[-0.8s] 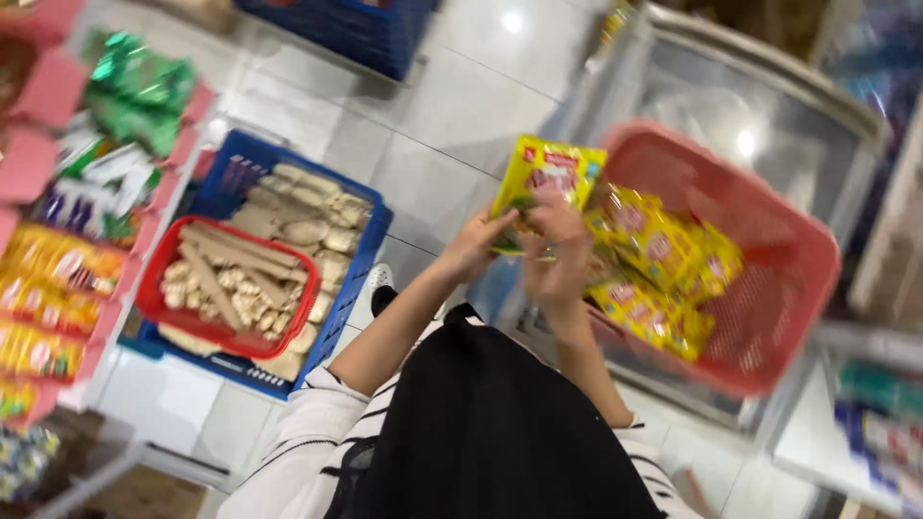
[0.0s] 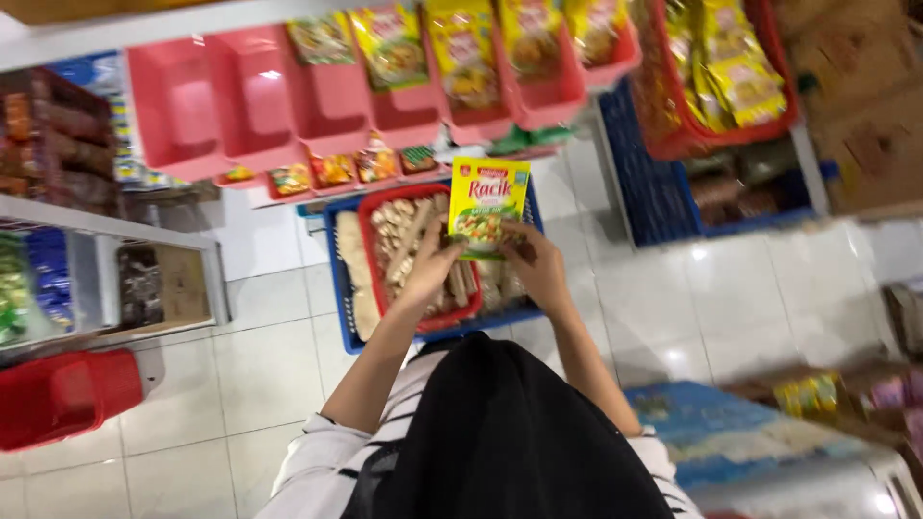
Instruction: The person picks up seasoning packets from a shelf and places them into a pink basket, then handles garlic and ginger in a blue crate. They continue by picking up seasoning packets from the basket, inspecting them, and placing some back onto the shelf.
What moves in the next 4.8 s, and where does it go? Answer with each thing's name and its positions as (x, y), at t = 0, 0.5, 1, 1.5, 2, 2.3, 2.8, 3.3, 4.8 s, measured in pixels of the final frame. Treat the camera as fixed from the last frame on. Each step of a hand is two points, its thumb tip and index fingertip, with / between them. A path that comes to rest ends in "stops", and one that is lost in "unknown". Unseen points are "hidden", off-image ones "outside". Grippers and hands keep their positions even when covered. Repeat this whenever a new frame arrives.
yellow-green Racik seasoning packet: (487, 208) (378, 20) (389, 37) (379, 80) stops
yellow-green Racik seasoning packet: hidden hidden hidden hidden hidden outside outside outside (441, 233)
left hand: (464, 242)/(458, 213) (385, 81)/(383, 47) (412, 105)/(401, 80) (500, 221)/(509, 205) (672, 397)/(692, 395) outside outside outside (435, 248)/(443, 230)
right hand: (504, 249)/(504, 225) (408, 45)/(398, 35) (420, 98)/(409, 75) (563, 252)/(562, 233) (739, 503)/(750, 489) outside outside outside (472, 268)/(475, 238)

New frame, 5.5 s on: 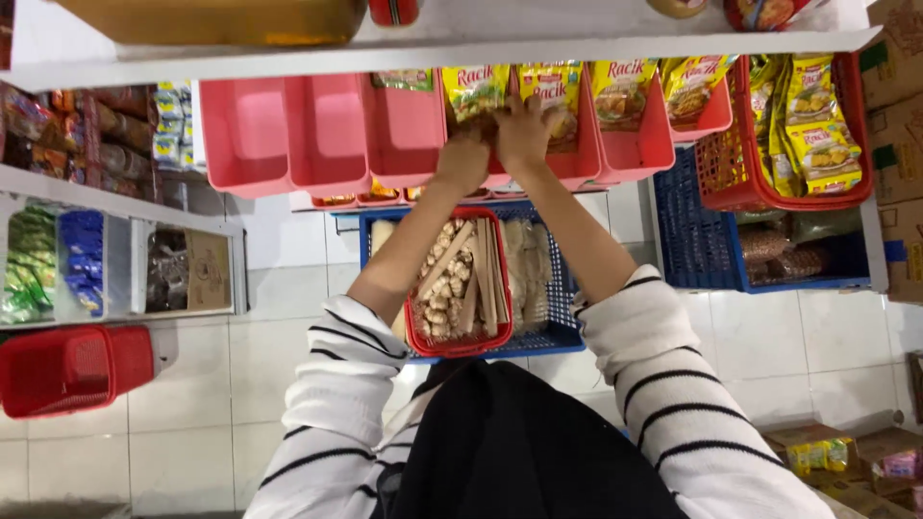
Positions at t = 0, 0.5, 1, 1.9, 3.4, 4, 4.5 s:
yellow-green Racik seasoning packet: (476, 95) (464, 100) (439, 128) stops
yellow-brown Racik seasoning packet: hidden hidden hidden outside outside (523, 384) (464, 336)
left hand: (477, 162)/(478, 151) (483, 169)/(473, 160) (584, 317)/(592, 303) outside outside (503, 386)/(520, 380) (443, 362)/(440, 343)
right hand: (511, 130)/(496, 116) (547, 221)/(546, 203) (690, 451)/(698, 438) outside outside (533, 433)/(559, 399) (477, 379)/(496, 348)

